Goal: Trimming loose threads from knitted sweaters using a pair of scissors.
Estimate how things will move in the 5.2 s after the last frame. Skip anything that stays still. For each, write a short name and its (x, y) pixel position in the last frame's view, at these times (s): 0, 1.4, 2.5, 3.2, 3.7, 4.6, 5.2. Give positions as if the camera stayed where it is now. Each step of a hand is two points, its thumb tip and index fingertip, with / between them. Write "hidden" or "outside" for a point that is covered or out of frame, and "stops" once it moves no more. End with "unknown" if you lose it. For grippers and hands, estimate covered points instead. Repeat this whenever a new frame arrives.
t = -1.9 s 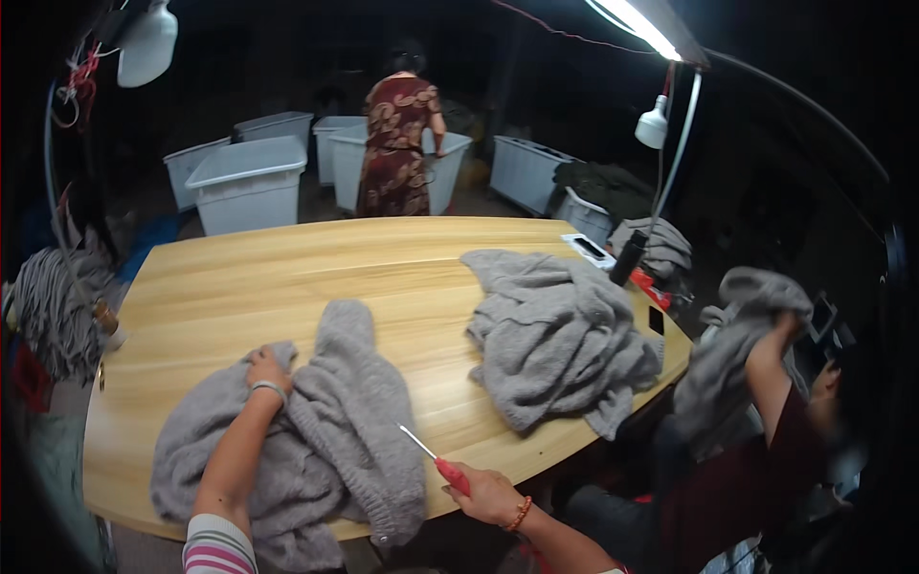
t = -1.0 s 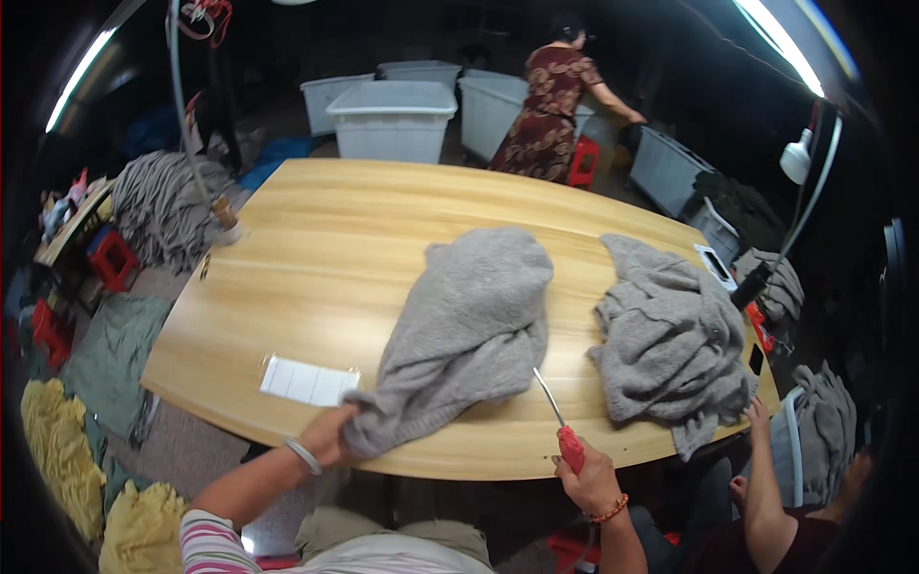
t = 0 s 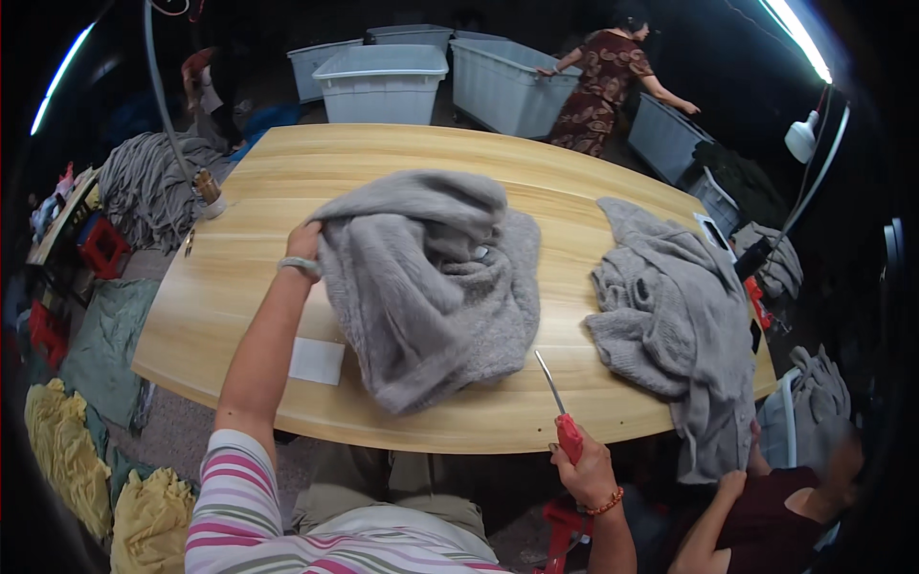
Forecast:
red-handled tool with metal nozzle: (567, 430) (494, 431) (452, 419) (415, 469) (431, 425) (428, 424) (601, 371)
gray knitted sweater: (431, 284) (404, 303) (415, 290) (394, 295) (394, 289) (414, 273) (445, 335)
left hand: (334, 229)/(344, 226) (394, 356)/(381, 330) (361, 371)/(346, 337) (330, 370)/(341, 367) (364, 368)/(368, 370) (393, 356)/(388, 322) (378, 460)/(401, 425)
right hand: (559, 449)/(565, 425) (490, 451)/(491, 423) (448, 441)/(448, 413) (426, 485)/(416, 457) (441, 454)/(430, 426) (444, 465)/(450, 443) (432, 383)/(423, 352)

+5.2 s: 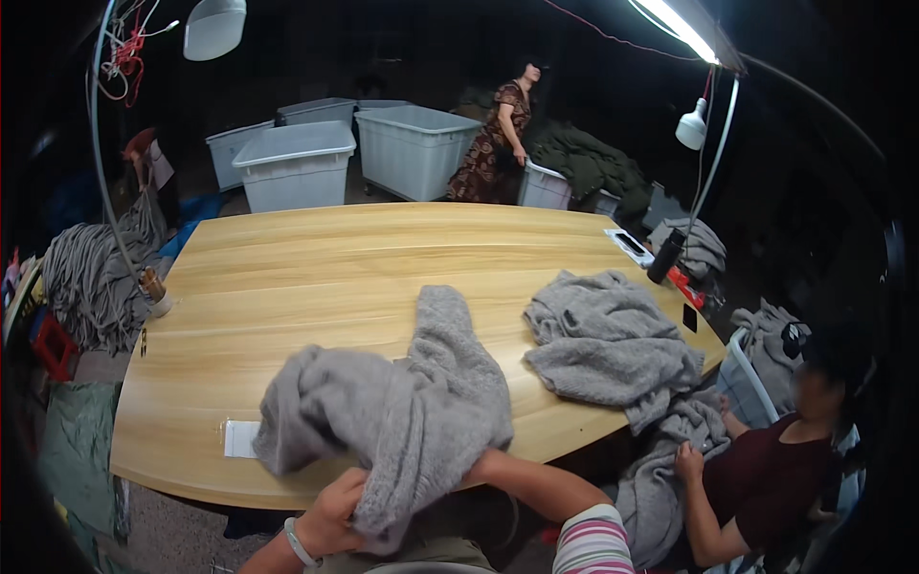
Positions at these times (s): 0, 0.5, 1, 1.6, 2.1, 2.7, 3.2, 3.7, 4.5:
red-handled tool with metal nozzle: (544, 400) (616, 337) (442, 385) (423, 397) (425, 388) (422, 386) (416, 366) (372, 368) (372, 374)
gray knitted sweater: (399, 409) (593, 329) (579, 348) stops
left hand: (380, 528)/(391, 493) (423, 508)/(435, 491) outside/(473, 562) outside/(399, 569) (310, 566)/(420, 547) (301, 500)/(430, 487) (363, 389)/(405, 381) (351, 356)/(359, 368) (353, 360)/(365, 374)
right hand: (400, 453)/(384, 428) (613, 313)/(608, 330) (448, 403)/(446, 374) (423, 411)/(429, 378) (421, 408)/(424, 378) (414, 403)/(421, 377) (413, 396)/(419, 369) (368, 375)/(365, 361) (380, 374)/(374, 368)

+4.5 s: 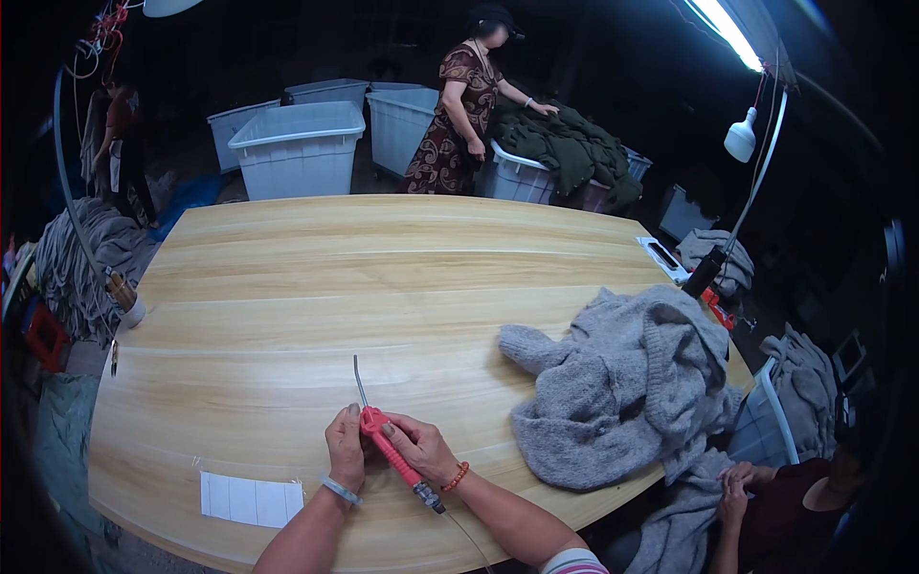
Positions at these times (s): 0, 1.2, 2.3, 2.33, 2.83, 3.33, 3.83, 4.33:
red-handled tool with metal nozzle: (376, 425) (379, 422) (397, 417) stops
left hand: (352, 407)/(367, 423) (355, 404)/(371, 423) (381, 401)/(394, 414) (381, 400)/(394, 414) (380, 400)/(393, 415) (380, 401)/(393, 415) (377, 402)/(390, 416) (374, 403)/(386, 420)
right hand: (386, 428)/(378, 414) (389, 429)/(381, 414) (403, 420)/(393, 411) stops

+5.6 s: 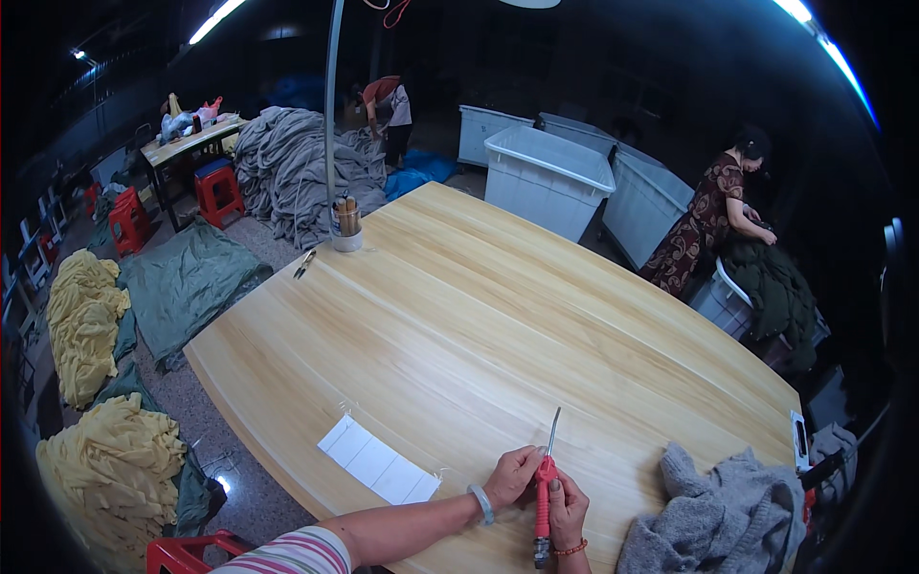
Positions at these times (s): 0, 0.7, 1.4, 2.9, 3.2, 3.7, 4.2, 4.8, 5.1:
right hand: (554, 481)/(549, 468) (554, 481)/(550, 468) (554, 481)/(548, 468) (547, 483)/(546, 467) (544, 483)/(543, 468) (541, 483)/(540, 466) (542, 483)/(541, 466) (532, 492)/(542, 467) (525, 497)/(541, 466)

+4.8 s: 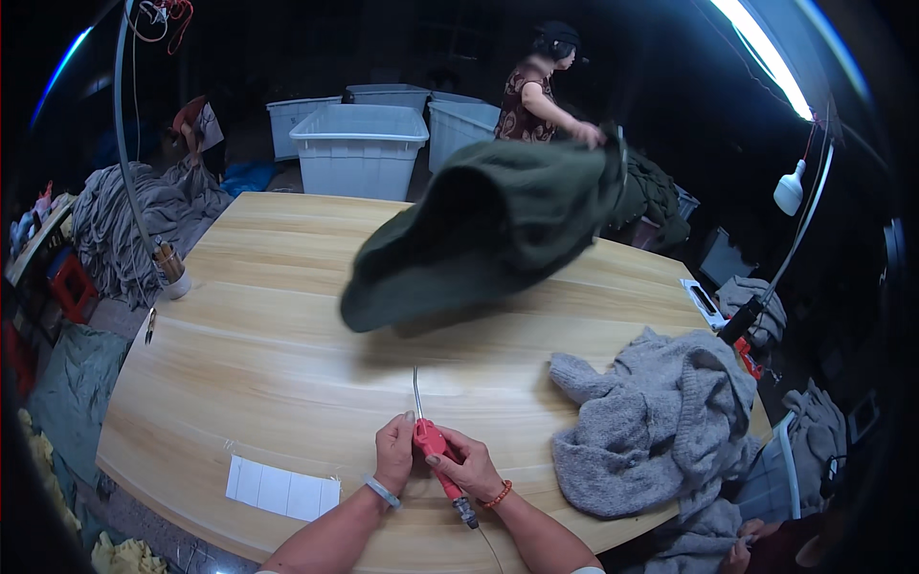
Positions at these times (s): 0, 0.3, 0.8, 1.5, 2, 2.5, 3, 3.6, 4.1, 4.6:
red-handled tool with metal nozzle: (429, 438) (429, 439) (420, 439) (491, 397) (506, 391) (497, 418) (525, 498) (518, 501) (511, 492) (516, 499)
dark green buttoned sweater: (485, 230) (485, 230) (485, 230) (458, 291) (378, 371) (303, 421) (311, 410) stops
left hand: (407, 414)/(419, 434) (408, 414)/(417, 436) (401, 412)/(411, 431) (421, 354)/(426, 339) (246, 444)/(259, 438) (435, 478)/(423, 453) (451, 414)/(452, 414) (449, 423)/(449, 424) (436, 386)/(436, 390) (438, 409)/(437, 419)
right hand: (430, 456)/(430, 428) (425, 463)/(428, 427) (416, 473)/(419, 431) (483, 411)/(479, 393) (504, 402)/(491, 379) (504, 426)/(482, 406) (514, 509)/(508, 494) (505, 514)/(500, 500) (499, 503)/(498, 487) (502, 508)/(497, 496)

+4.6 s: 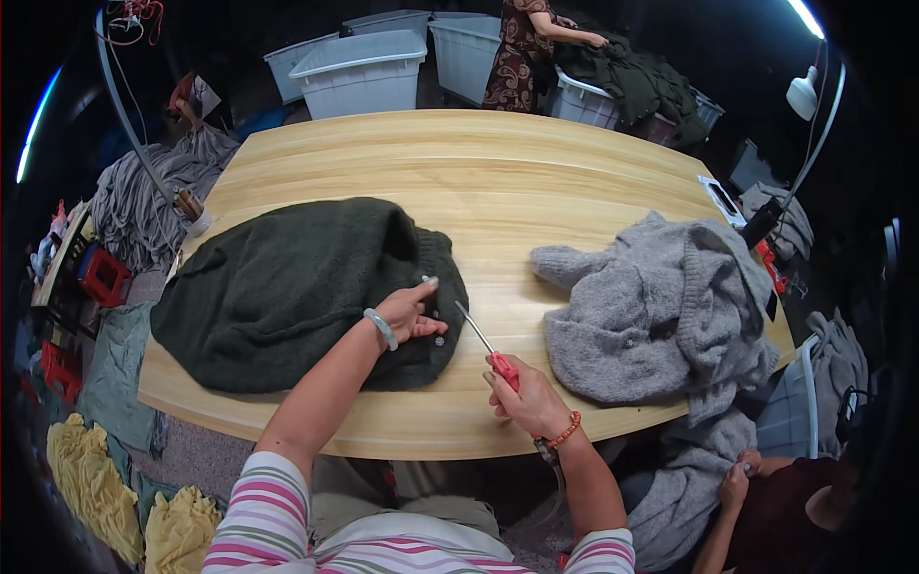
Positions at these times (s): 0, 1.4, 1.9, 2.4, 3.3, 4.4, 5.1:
red-handled tool with metal nozzle: (504, 369) (481, 456) (466, 452) (466, 453) (512, 435) (507, 315) (507, 393)
dark green buttoned sweater: (312, 297) (310, 304) (307, 304) (305, 306) (308, 317) (340, 343) (389, 283)
left hand: (432, 283)/(434, 295) (410, 331)/(416, 327) (393, 329)/(405, 320) (392, 329)/(407, 320) (450, 406)/(455, 396) (316, 230)/(322, 216) (265, 307)/(258, 302)
right hand: (488, 377)/(488, 367) (471, 471)/(476, 452) (456, 466)/(462, 445) (456, 467)/(460, 446) (497, 448)/(497, 424) (498, 346)/(506, 306) (510, 415)/(503, 376)

